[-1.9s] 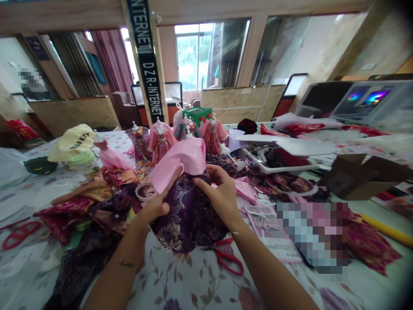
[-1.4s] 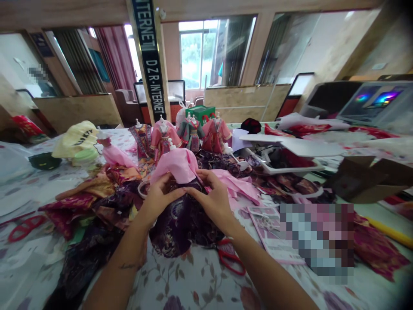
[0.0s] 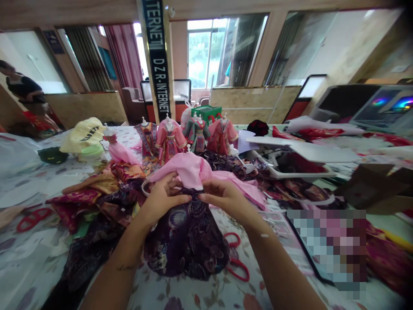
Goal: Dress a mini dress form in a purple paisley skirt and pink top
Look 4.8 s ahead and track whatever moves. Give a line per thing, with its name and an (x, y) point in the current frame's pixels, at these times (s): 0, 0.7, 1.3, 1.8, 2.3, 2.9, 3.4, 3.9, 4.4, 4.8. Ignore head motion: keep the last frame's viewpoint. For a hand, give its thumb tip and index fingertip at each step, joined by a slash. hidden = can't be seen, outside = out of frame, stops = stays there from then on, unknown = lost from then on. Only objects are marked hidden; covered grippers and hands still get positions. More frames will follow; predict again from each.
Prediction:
mini dress form in pink top and purple paisley skirt: (187, 208) (191, 213) (194, 205) (193, 210) (188, 202) (186, 192) (183, 191) (183, 192) (184, 192) (186, 191)
left hand: (192, 198)/(186, 173) (197, 205)/(190, 178) (198, 194)/(192, 177) (186, 189)/(186, 170) (185, 184)/(179, 169) (186, 185)/(178, 170) (186, 186)/(179, 170) (182, 182)/(174, 167) (182, 185)/(175, 167) (182, 183)/(175, 176)
right hand: (199, 196)/(197, 192) (200, 189)/(205, 193) (203, 187)/(201, 188) (203, 198)/(201, 198) (198, 192)/(190, 188) (198, 188)/(196, 178) (195, 188)/(186, 184) (201, 190)/(191, 191) (198, 187)/(204, 188) (198, 186)/(200, 186)

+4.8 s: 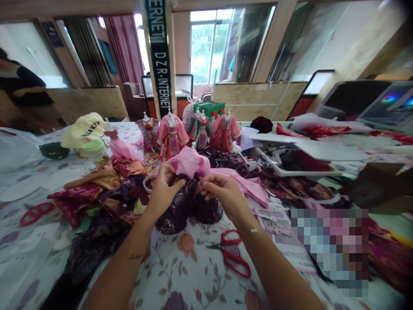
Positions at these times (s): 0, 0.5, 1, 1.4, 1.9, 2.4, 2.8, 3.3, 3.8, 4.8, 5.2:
mini dress form in pink top and purple paisley skirt: (189, 188) (190, 188) (191, 189) (193, 186) (195, 189) (192, 189) (194, 190) (194, 196) stops
left hand: (185, 180)/(177, 172) (189, 181)/(192, 179) (190, 182)/(194, 177) (189, 182)/(194, 177) (193, 187)/(195, 188) (193, 185)/(193, 171) (194, 187)/(198, 173) (197, 186)/(197, 180) (193, 184)/(199, 179) (190, 185)/(196, 177) (191, 184)/(195, 180)

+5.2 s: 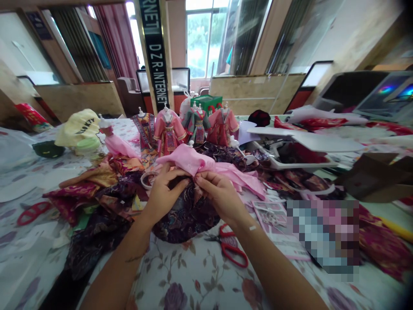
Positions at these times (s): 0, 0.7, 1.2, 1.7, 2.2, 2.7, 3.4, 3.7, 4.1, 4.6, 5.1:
left hand: (187, 179)/(192, 174) (189, 179)/(197, 172) (190, 179)/(197, 171) (188, 181)/(196, 171) (189, 180)/(195, 171) (189, 180)/(196, 170) (185, 180)/(196, 170) (185, 180)/(197, 169) (187, 181)/(197, 168) (189, 184)/(203, 172) (195, 189)/(205, 173)
right hand: (196, 177)/(196, 184) (196, 177)/(196, 182) (195, 177)/(194, 179) (194, 179)/(194, 181) (196, 179)/(194, 178) (198, 181)/(194, 175) (197, 181)/(194, 175) (198, 180)/(193, 174) (196, 181)/(192, 173) (194, 183)/(200, 179) (196, 182)/(204, 181)

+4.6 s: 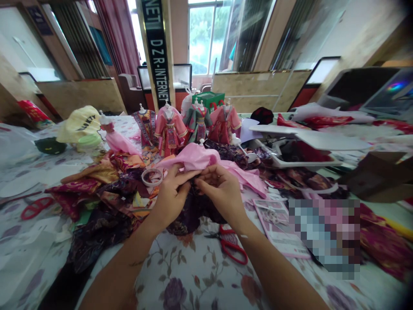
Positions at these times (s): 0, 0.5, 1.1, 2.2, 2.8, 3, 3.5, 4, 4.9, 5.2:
mini dress form in pink top and purple paisley skirt: (192, 186) (194, 188) (198, 196) (196, 195) (198, 193) (198, 194) (196, 193) (198, 194) (202, 195) (202, 193)
left hand: (189, 181)/(204, 169) (195, 186)/(206, 170) (196, 189)/(206, 175) (191, 178)/(191, 182) (199, 183)/(194, 184) (197, 181)/(194, 185) (196, 179)/(194, 182) (198, 180)/(194, 182) (205, 193)/(201, 185) (207, 197)/(200, 188)
right hand: (195, 180)/(201, 176) (197, 179)/(204, 178) (195, 182)/(191, 175) (195, 178)/(194, 172) (200, 173)/(199, 168) (200, 173)/(199, 168) (197, 176)/(197, 171) (200, 174)/(199, 169) (204, 171)/(204, 167) (206, 170)/(206, 164)

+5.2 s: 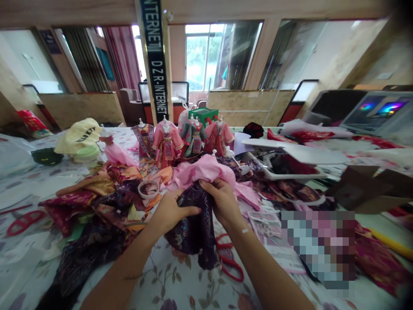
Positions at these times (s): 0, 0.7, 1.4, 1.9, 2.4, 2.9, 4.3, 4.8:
mini dress form in pink top and purple paisley skirt: (197, 205) (193, 204) (190, 196) (192, 195) (193, 196) (196, 192) (195, 189) (192, 202)
left hand: (201, 209)/(195, 201) (188, 194)/(185, 193) (172, 183)/(173, 176) (179, 189)/(174, 166) (196, 183)/(186, 156) (197, 180)/(189, 158) (195, 179)/(192, 162) (156, 170)/(155, 166)
right hand: (200, 183)/(200, 177) (190, 193)/(189, 181) (190, 193)/(193, 177) (194, 196)/(194, 179) (194, 200)/(193, 182) (214, 178)/(215, 180) (194, 155)/(193, 156) (193, 148)/(191, 155)

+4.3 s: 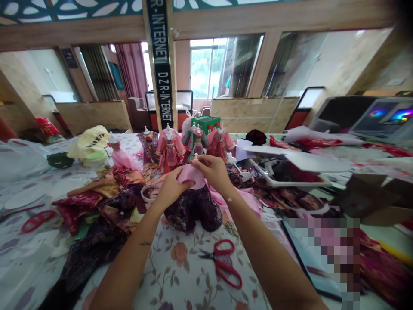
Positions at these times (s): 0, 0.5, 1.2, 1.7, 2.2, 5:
mini dress form in pink top and purple paisley skirt: (194, 194) (187, 203) (182, 199) (208, 193) (201, 173) (144, 154)
left hand: (194, 184)/(191, 168) (158, 174)/(157, 170) (154, 176)/(155, 173) (161, 194)/(159, 185) (161, 200)/(162, 193) unknown
right hand: (193, 161)/(192, 163) (189, 155)/(188, 161) (189, 166)/(182, 170) (215, 156)/(211, 159) (203, 140)/(197, 139) (141, 128)/(137, 129)

